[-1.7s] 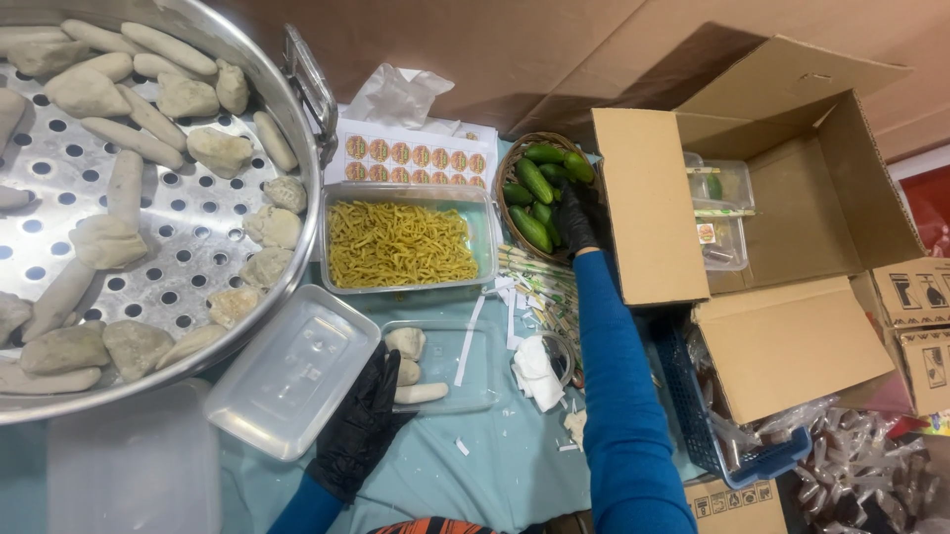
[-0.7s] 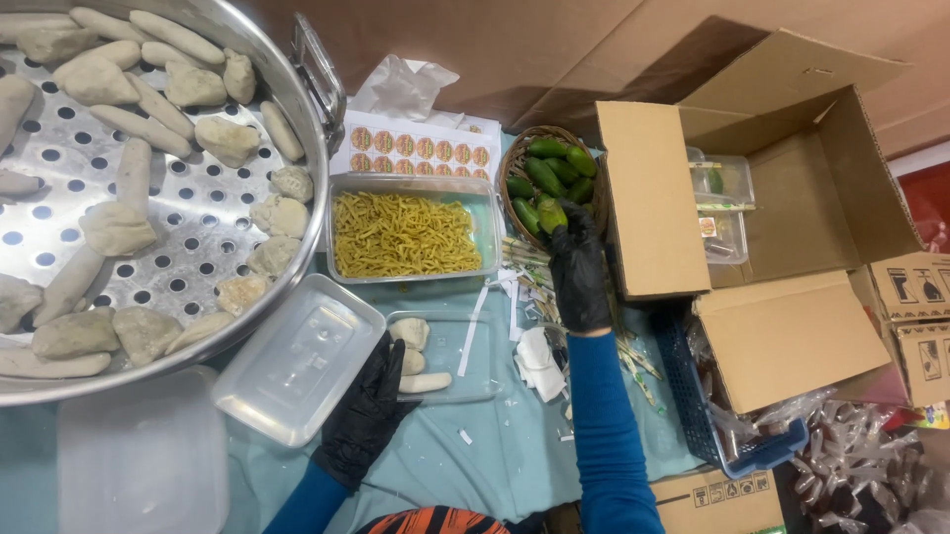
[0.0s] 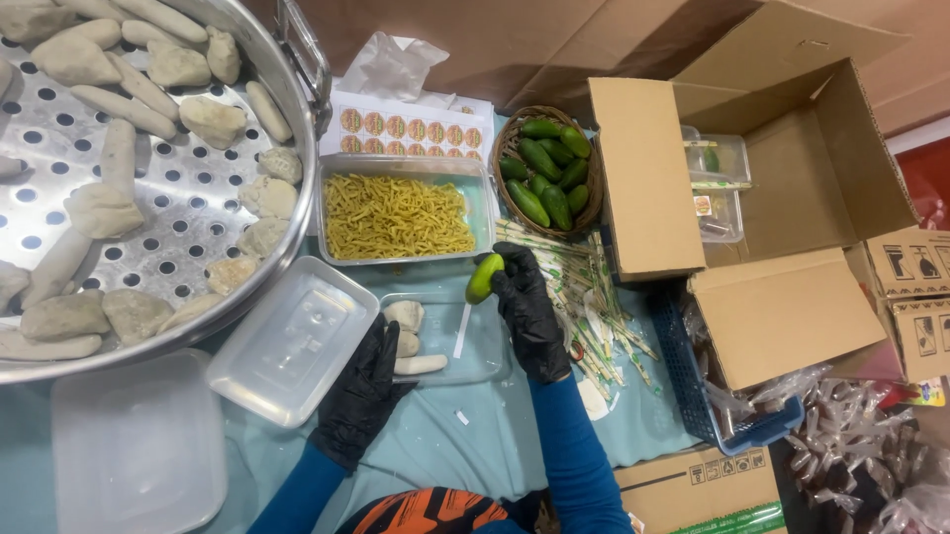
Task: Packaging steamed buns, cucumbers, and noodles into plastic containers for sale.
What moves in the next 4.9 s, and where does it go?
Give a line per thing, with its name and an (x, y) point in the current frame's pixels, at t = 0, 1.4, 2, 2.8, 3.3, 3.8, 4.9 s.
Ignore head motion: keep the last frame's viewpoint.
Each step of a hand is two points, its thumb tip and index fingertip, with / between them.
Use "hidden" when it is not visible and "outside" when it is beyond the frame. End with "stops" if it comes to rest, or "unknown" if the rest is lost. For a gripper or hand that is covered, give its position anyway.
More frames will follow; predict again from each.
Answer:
light green cucumber: (484, 277) (453, 324) (454, 317) (588, 197) hidden hidden hidden
left hand: (395, 360)/(386, 334) (410, 363)/(385, 320) (407, 367)/(383, 319) (410, 380)/(388, 328) (385, 358)/(390, 336) (390, 346)/(410, 334) (379, 333)/(405, 311)
right hand: (495, 275)/(492, 253) (469, 315)/(462, 301) (458, 325)/(465, 309) (609, 211)/(606, 204) (600, 203)/(599, 181) (576, 154)/(574, 149) (562, 157)/(571, 144)

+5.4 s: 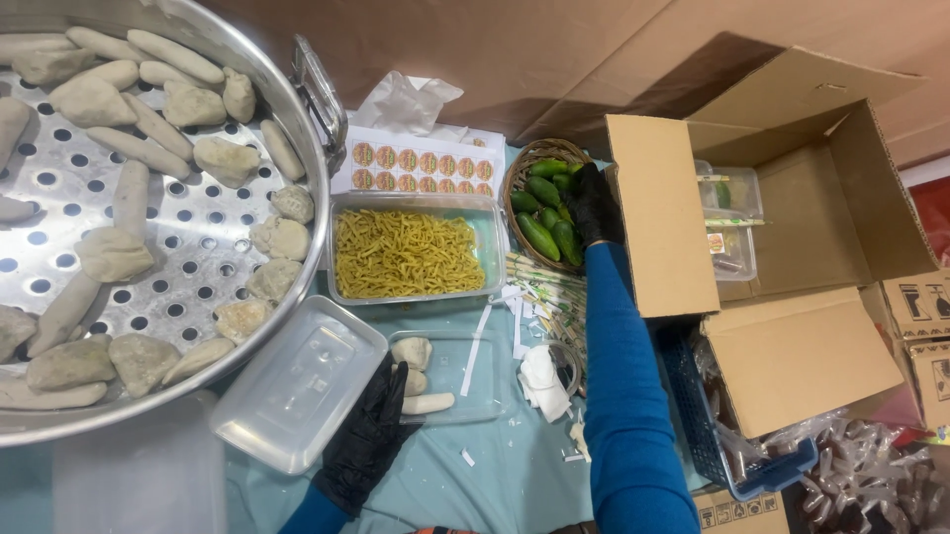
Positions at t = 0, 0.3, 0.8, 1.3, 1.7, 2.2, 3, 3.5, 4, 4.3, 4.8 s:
dark green cucumber: hidden hidden (471, 329) (444, 365) stops
left hand: (407, 399)/(421, 378) (402, 368)/(430, 360) (406, 403)/(395, 372) (407, 403)/(396, 375) (415, 408)/(401, 372) (402, 401)/(394, 374) (415, 406)/(400, 367) (408, 404)/(402, 367) (415, 416)/(398, 368) (421, 419)/(400, 374) (429, 418)/(406, 368)
right hand: (568, 181)/(589, 161) (579, 177)/(582, 165) (477, 320)/(484, 298) (450, 360)/(458, 343) (444, 367)/(448, 343) (472, 444)/(481, 420) (510, 470)/(509, 452) (509, 473)/(509, 455) (510, 475)/(509, 459) (506, 457)/(506, 440) (440, 390)/(463, 356)

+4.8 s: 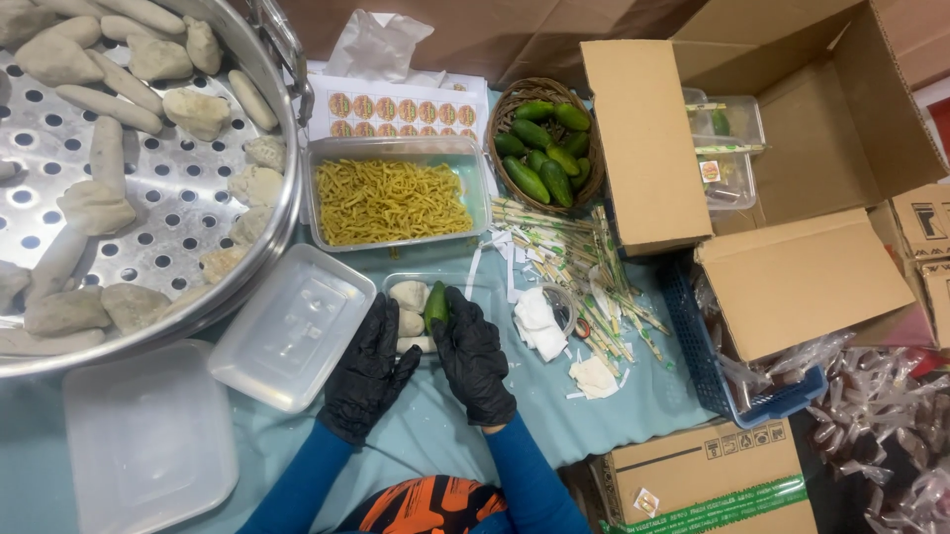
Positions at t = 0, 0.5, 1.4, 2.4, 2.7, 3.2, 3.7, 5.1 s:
crumpled white tissue: (539, 323) (539, 323) (539, 323) (526, 310) (534, 316) (470, 315) (460, 292) hidden
right hand: (431, 324)/(452, 291) (429, 311)/(446, 279) (449, 309)/(455, 287) (522, 322)/(533, 305) (544, 312)/(555, 303) (496, 318)/(486, 300) (452, 324)/(451, 289) (472, 348)/(473, 341)

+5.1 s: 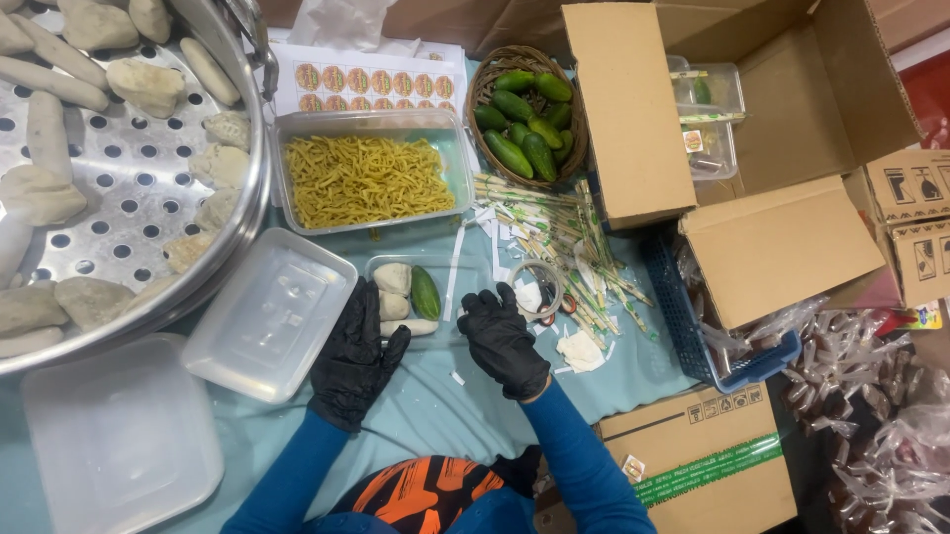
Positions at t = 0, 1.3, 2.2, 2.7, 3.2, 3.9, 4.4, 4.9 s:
roll of tape: (534, 289) (534, 289) (534, 289) (536, 290) (519, 290) (444, 300) (448, 47) (456, 96)
left hand: (411, 334)/(369, 289) (408, 333)/(373, 290) (406, 333)/(371, 287) (405, 333)/(373, 286) (408, 352)/(396, 308) (418, 297)/(415, 263) (441, 44)/(421, 41) (343, 1)/outside
right hand: (458, 327)/(459, 321) (427, 311)/(426, 274) (500, 299)/(490, 278) (548, 315)/(549, 305) (542, 318)/(540, 304) (464, 349)/(465, 333) (320, 476)/(320, 461) unknown

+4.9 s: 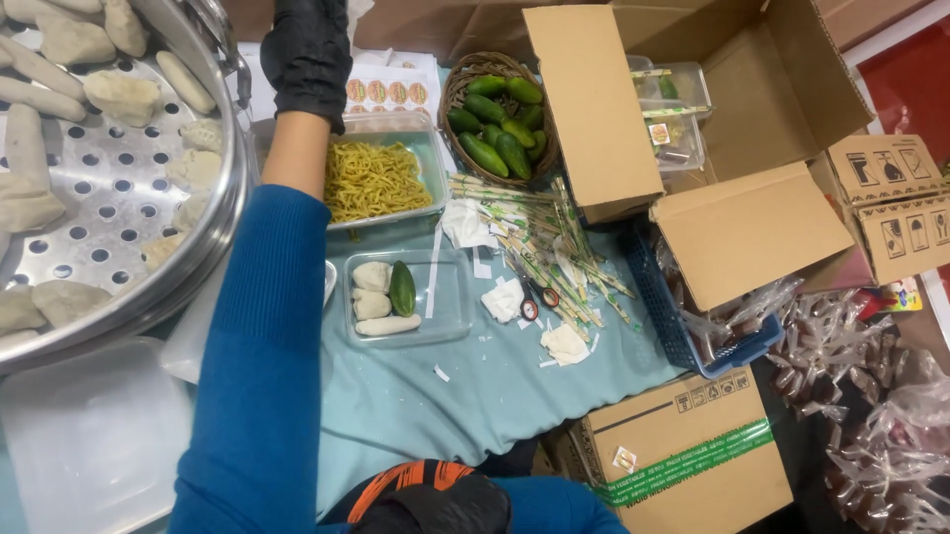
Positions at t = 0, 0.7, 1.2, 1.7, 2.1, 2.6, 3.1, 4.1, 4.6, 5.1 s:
roll of tape: (415, 100) (429, 155) (466, 120) (500, 111) (438, 116) (407, 271) (392, 282) (382, 268) stops
left hand: (309, 20)/outside (491, 308)/(457, 236) (522, 441)/(523, 392) (510, 475)/(526, 432) (490, 396)/(492, 342) (395, 290)/(366, 247) (374, 295)/(371, 268) (398, 306)/(379, 279) (398, 313)/(383, 280) (412, 308)/(390, 284)

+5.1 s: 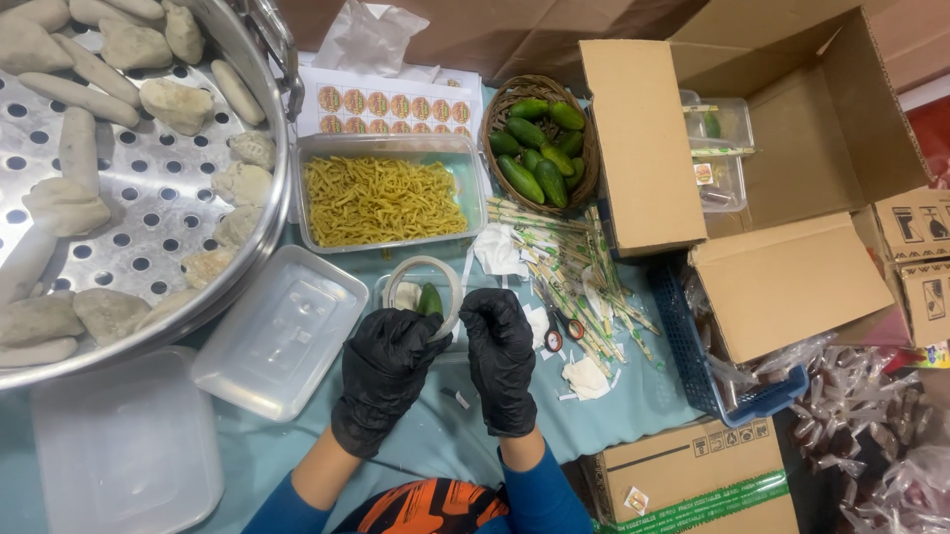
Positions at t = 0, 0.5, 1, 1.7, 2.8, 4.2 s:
roll of tape: (422, 298) (420, 299) (416, 296) (428, 324) stops
right hand: (464, 308)/(470, 302) (463, 309)/(479, 294) (467, 309)/(468, 299) (453, 324)/(447, 299) (444, 329)/(437, 320) (450, 326)/(442, 317)

